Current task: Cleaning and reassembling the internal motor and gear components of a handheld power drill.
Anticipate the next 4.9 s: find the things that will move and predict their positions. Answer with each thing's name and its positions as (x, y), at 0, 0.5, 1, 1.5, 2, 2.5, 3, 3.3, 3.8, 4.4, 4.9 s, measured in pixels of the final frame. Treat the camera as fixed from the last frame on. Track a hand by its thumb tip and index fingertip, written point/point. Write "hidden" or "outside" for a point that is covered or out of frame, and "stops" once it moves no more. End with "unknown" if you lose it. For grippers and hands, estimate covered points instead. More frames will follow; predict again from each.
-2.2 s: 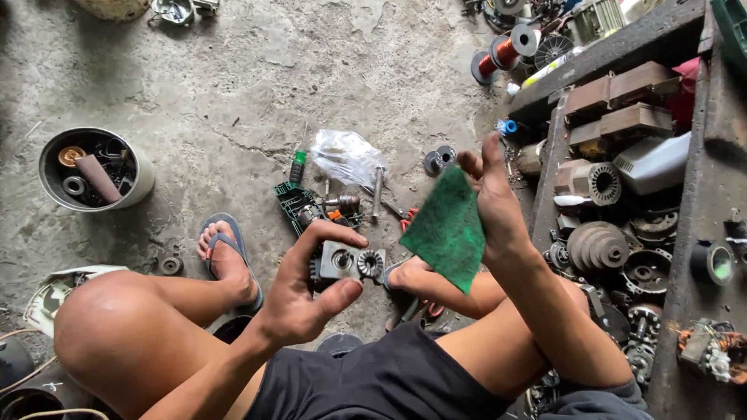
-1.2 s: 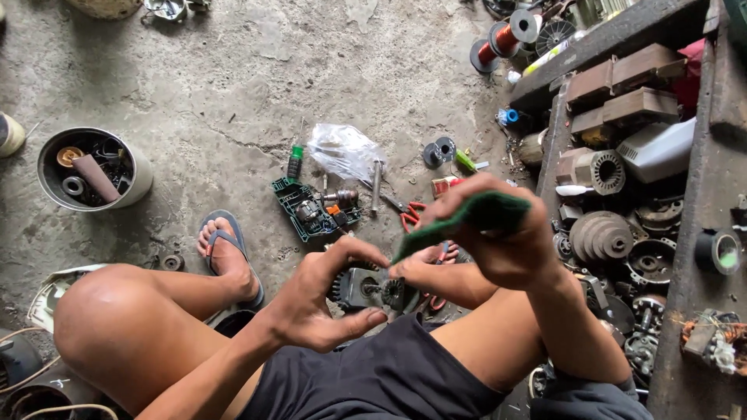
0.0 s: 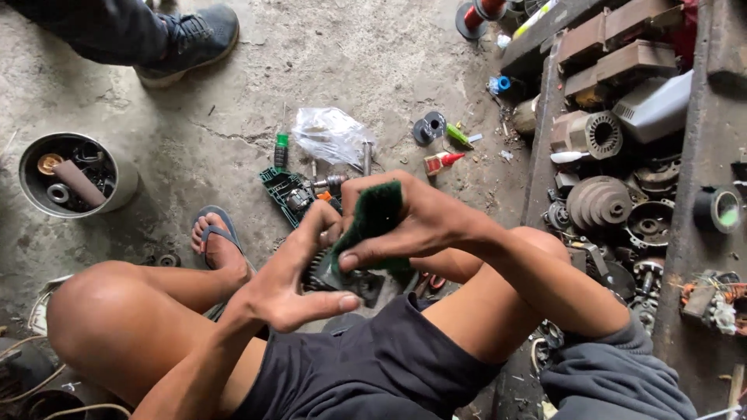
drill motor armature with fan and metal bearing block: (338, 278) (327, 262) (309, 228) (329, 241) (312, 237) (319, 248) (318, 270) (326, 277) (337, 271) (336, 273) (323, 259)
green scouring pad: (373, 224) (399, 215) (335, 275) (372, 274) (341, 263) (443, 259) (421, 272) (412, 277) (406, 270) (389, 280) (390, 258)
small toothed ratchet disc: hidden hidden (335, 211) (354, 217) (337, 214) (345, 239) (348, 267) (358, 273) (372, 263) (367, 269) (350, 221)
left hand: (358, 309)/(337, 249) (350, 283)/(316, 234) (331, 255)/(326, 204) (357, 260)/(339, 217) (348, 270)/(312, 219) (334, 273)/(326, 233) (332, 300)/(331, 251) (342, 306)/(339, 255) (350, 297)/(339, 239) (351, 298)/(349, 250) (295, 219)/(328, 214)
right hand: (345, 270)/(352, 246) (355, 251)/(366, 227) (327, 282)/(315, 269) (366, 264)/(350, 249) (349, 280)/(342, 271) (385, 252)/(438, 250) (377, 283)/(372, 254) (371, 301)/(352, 238) (376, 291)/(349, 253) (377, 292)/(348, 258) (365, 251)/(342, 242)

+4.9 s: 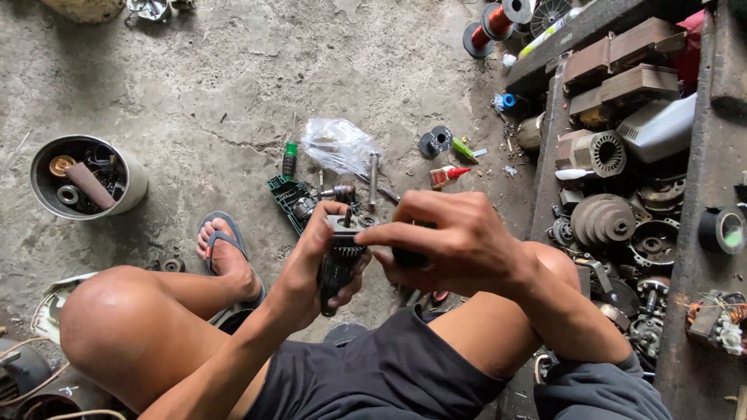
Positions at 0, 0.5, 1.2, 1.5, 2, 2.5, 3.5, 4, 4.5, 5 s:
drill motor armature with fan and metal bearing block: (340, 257) (344, 268) (334, 233) (335, 237) (350, 251) (359, 282) (315, 227) (319, 234) (314, 237) (177, 214)
green scouring pad: (409, 254) (412, 253) (418, 251) (419, 242) (433, 281) (433, 306) (406, 265) (399, 218) (410, 243) (402, 249)
small toothed ratchet disc: (366, 220) (372, 218) (380, 214) (383, 201) (378, 233) (391, 245) (378, 209) (430, 154) (418, 178) (387, 185)
left hand: (317, 217)/(344, 214) (339, 222)/(367, 236) (297, 197)/(350, 209) (297, 200)/(349, 206) (332, 258)/(361, 221) (374, 319)/(369, 250) (263, 189)/(340, 189) (272, 191)/(352, 186) (285, 199)/(344, 193) (125, 194)/(178, 170)
right hand: (384, 248)/(364, 238) (393, 257)/(352, 234) (399, 224)/(385, 205) (394, 206)/(390, 195) (394, 227)/(393, 228) (404, 247)/(396, 241) (389, 217)/(384, 205) (429, 166)/(429, 155) (416, 189)/(419, 177) (397, 199)/(385, 177)

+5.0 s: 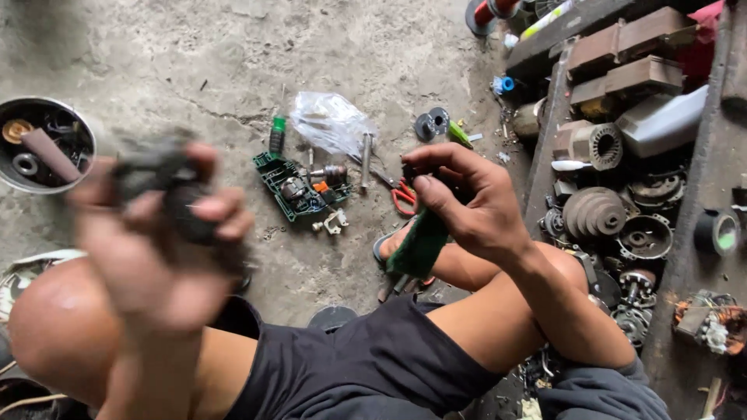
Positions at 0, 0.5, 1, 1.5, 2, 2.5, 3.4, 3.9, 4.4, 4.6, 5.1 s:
drill motor armature with fan and metal bearing block: (173, 192) hidden hidden hidden hidden hidden (292, 200) (297, 222) (290, 213) (298, 226) (297, 218)
green scouring pad: (420, 243) (378, 197) (358, 189) (351, 199) (344, 198) (351, 196) (300, 262) (340, 280) (326, 269) (329, 297) (326, 263)
small toothed ratchet disc: (409, 171) (364, 158) (342, 162) (344, 170) (340, 169) (348, 167) hidden hidden hidden hidden hidden
right hand: (418, 188)/(407, 162) (371, 163)/(367, 157) (346, 162)/(349, 164) (347, 172)/(347, 168) (342, 172)/(344, 166) (345, 165)/(350, 163) (322, 269)/(288, 228) (369, 300)/(338, 276) (319, 298)/(296, 286) (345, 302)/(323, 301) (328, 296)/(313, 279)

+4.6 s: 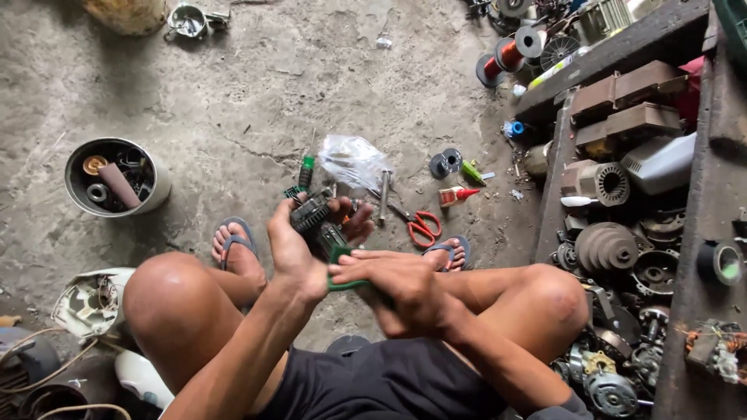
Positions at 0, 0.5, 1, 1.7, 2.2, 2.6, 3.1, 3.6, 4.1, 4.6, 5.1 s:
drill motor armature with fan and metal bearing block: (319, 224) (317, 219) (324, 222) (292, 211) (295, 213) (291, 208) (260, 207) (269, 205) (319, 216) (352, 206) (344, 219)
green scouring pad: (344, 271) (342, 245) (423, 218) (367, 278) (352, 260) (377, 242) (316, 321) (340, 273) (379, 223) (368, 251) (371, 254)
left hand: (297, 191)/(324, 202) (306, 199)/(335, 210) (299, 182)/(332, 196) (254, 181)/(291, 182) (262, 188)/(294, 189) (250, 182)/(285, 181) (233, 181)/(250, 183) (238, 180)/(275, 189) (280, 171)/(328, 177) (315, 182)/(375, 189) (316, 179)/(362, 197)
right hand: (358, 276)/(339, 274) (344, 274)/(332, 257) (426, 228)/(416, 214) (388, 283)/(372, 273) (361, 273)/(347, 252) (394, 232)/(382, 221) (341, 318)/(331, 311) (362, 283)/(342, 268) (394, 220)/(385, 198) (367, 234)/(372, 228) (366, 219)/(363, 208)

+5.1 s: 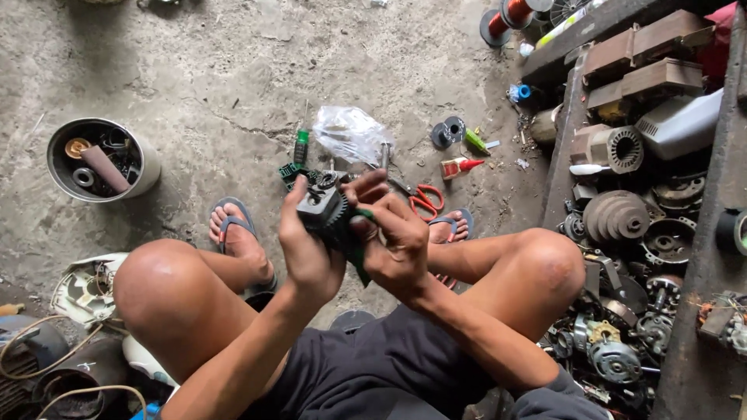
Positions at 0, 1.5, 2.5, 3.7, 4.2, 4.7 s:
drill motor armature with fan and metal bearing block: (327, 213) (358, 196) (402, 215) (402, 254) (403, 209) (388, 264)
green scouring pad: (360, 251) (357, 250) (366, 224) (356, 281) (365, 226) (343, 232)
left hand: (292, 171)/(346, 188) (366, 232)/(374, 216) (385, 239)/(380, 197) (377, 274)/(378, 287) (368, 239)/(370, 207) (331, 204)/(363, 194)
right hand: (352, 213)/(349, 200) (386, 232)/(374, 158) (389, 240)/(395, 187) (407, 288)/(385, 233) (386, 227)/(395, 183) (414, 286)/(393, 222)

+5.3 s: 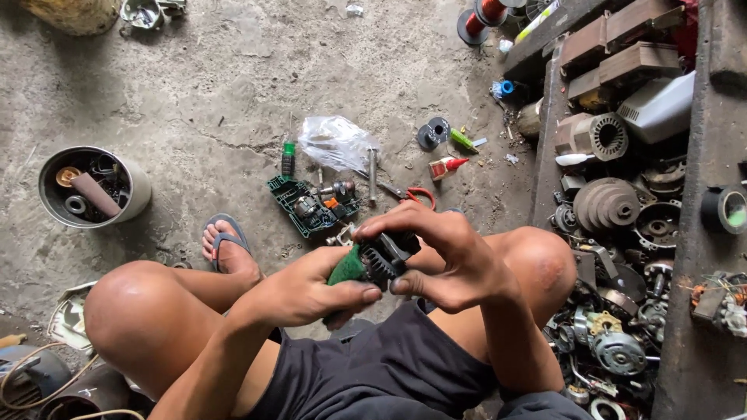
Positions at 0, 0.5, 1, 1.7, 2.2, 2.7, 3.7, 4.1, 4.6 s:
drill motor armature with fan and metal bearing block: (379, 258) (376, 220) (363, 285) (376, 257) (388, 223) (368, 267) (379, 255) (359, 255) (374, 238)
green scouring pad: (348, 268) (350, 238) (322, 297) (341, 268) (360, 236) (327, 273) (345, 273) (306, 308) (335, 258)
left hand: (369, 293)/(363, 295) (362, 260)/(349, 215) (313, 222)/(377, 325) (364, 287)/(373, 259) (375, 255)/(357, 208) (320, 240)/(359, 282) (369, 289)/(371, 275) (334, 243)/(370, 280) (355, 261)/(362, 263)
right hand: (393, 289)/(372, 234) (363, 239)/(363, 193) (402, 303)/(378, 248) (382, 287)/(370, 228) (377, 247)/(379, 190) (403, 286)/(384, 226) (387, 289)/(370, 228) (396, 300)/(374, 205) (408, 250)/(395, 187)

